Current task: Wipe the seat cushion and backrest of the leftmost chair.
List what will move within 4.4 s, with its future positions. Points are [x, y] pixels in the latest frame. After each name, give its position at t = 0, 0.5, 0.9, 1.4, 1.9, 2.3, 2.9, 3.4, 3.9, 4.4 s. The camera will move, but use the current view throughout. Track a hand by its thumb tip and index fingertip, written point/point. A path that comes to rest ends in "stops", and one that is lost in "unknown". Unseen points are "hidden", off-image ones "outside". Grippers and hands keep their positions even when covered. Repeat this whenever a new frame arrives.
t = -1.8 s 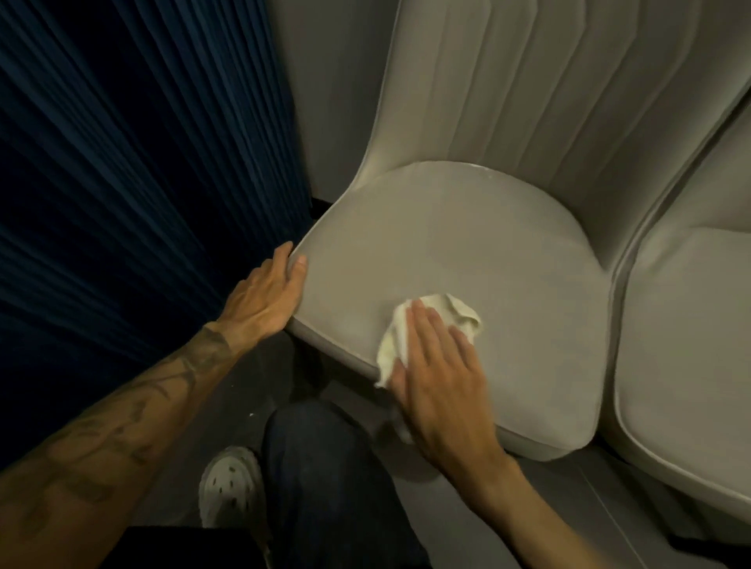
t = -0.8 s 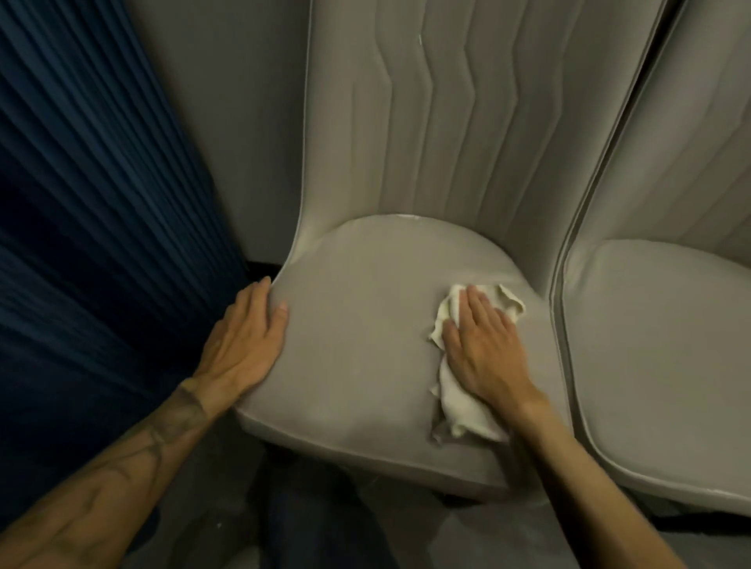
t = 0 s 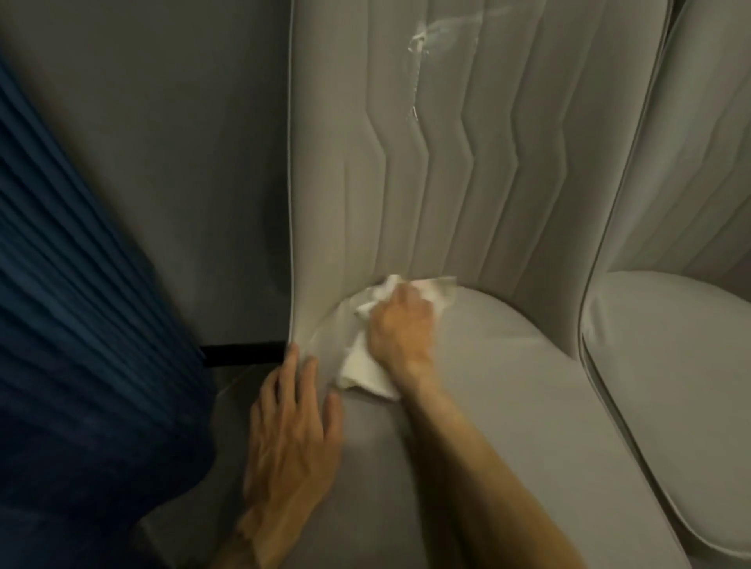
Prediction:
white cleaning rag: [381, 334] [351, 346] [350, 357] [356, 355] [388, 360] [373, 374] [396, 291] [549, 42] outside outside
left hand: [330, 397]/[309, 373] [331, 401]/[310, 372] [323, 393]/[310, 362] [314, 397]/[304, 371] [313, 399]/[305, 371] [315, 399]/[306, 369] [311, 310]/[289, 273] [349, 30]/outside [348, 16]/outside [346, 19]/outside
right hand: [376, 313]/[387, 307] [336, 325]/[346, 323] [334, 333]/[342, 319] [337, 331]/[345, 312] [364, 328]/[368, 297] [349, 338]/[350, 304] [447, 259]/[441, 251] outside outside outside

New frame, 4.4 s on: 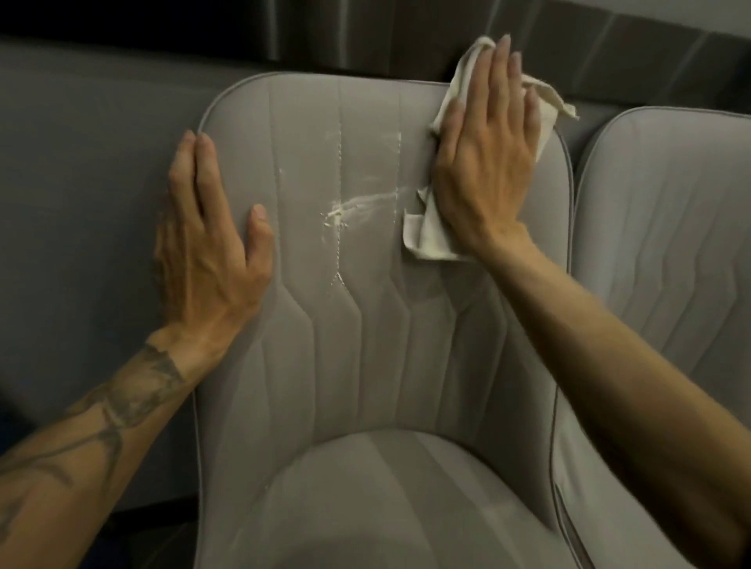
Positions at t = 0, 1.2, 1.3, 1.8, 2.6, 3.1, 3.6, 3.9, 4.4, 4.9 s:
white cleaning rag: [475, 152] [423, 377] [426, 357] [439, 227] [372, 251] [361, 219] [323, 188] [320, 318] [318, 329] [362, 280]
left hand: [251, 205]/[193, 138] [238, 200]/[185, 136] [238, 198]/[186, 134] [238, 200]/[186, 137] [243, 200]/[189, 136] [240, 201]/[191, 138] [234, 208]/[191, 147] [225, 317]/[184, 259] [218, 338]/[185, 284] [220, 338]/[187, 282]
right hand: [467, 98]/[500, 41] [398, 372]/[415, 334] [403, 332]/[422, 293] [422, 205]/[454, 161] [339, 242]/[342, 186] [329, 197]/[335, 136] [292, 158]/[302, 94] [290, 305]/[282, 254] [290, 316]/[285, 263] [337, 266]/[336, 212]

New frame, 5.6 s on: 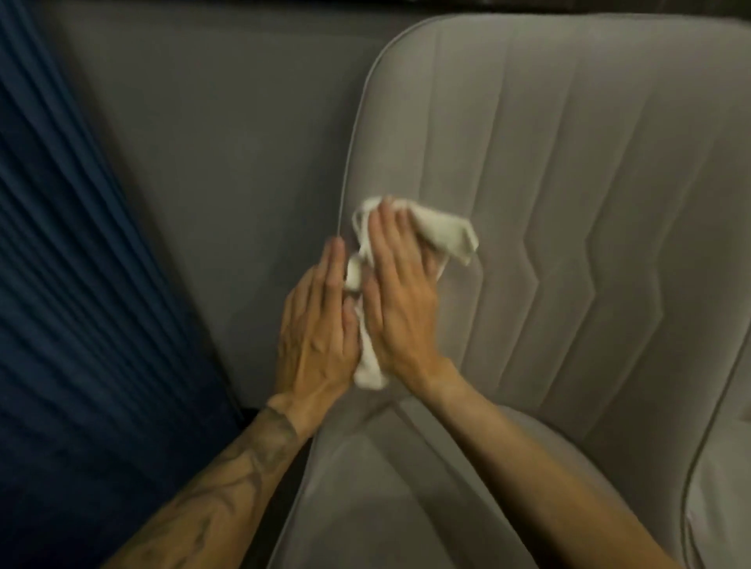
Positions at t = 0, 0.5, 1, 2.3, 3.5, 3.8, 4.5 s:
white cleaning rag: [397, 276] [348, 369] [331, 420] [454, 429] [427, 438] [354, 492] hidden
left hand: [351, 299]/[333, 247] [336, 419]/[322, 376] [322, 471]/[317, 431] [317, 505]/[300, 446] outside/[252, 545] outside/[253, 548] unknown
right hand: [371, 263]/[381, 213] [325, 382]/[304, 342] [311, 437]/[305, 428] [446, 427]/[452, 396] [412, 442]/[421, 406] [334, 501]/[346, 457] unknown

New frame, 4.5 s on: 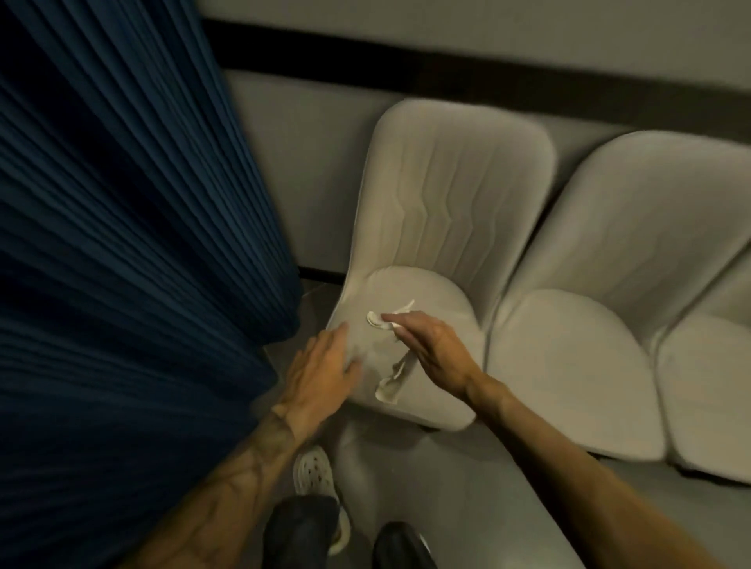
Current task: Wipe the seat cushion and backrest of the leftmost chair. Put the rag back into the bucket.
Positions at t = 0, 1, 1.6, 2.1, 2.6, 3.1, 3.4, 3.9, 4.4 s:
white cleaning rag: [395, 346] outside outside outside outside outside outside outside outside
left hand: [359, 355]/[346, 320] outside unknown
right hand: [401, 329]/[386, 319] outside outside outside outside outside outside outside outside

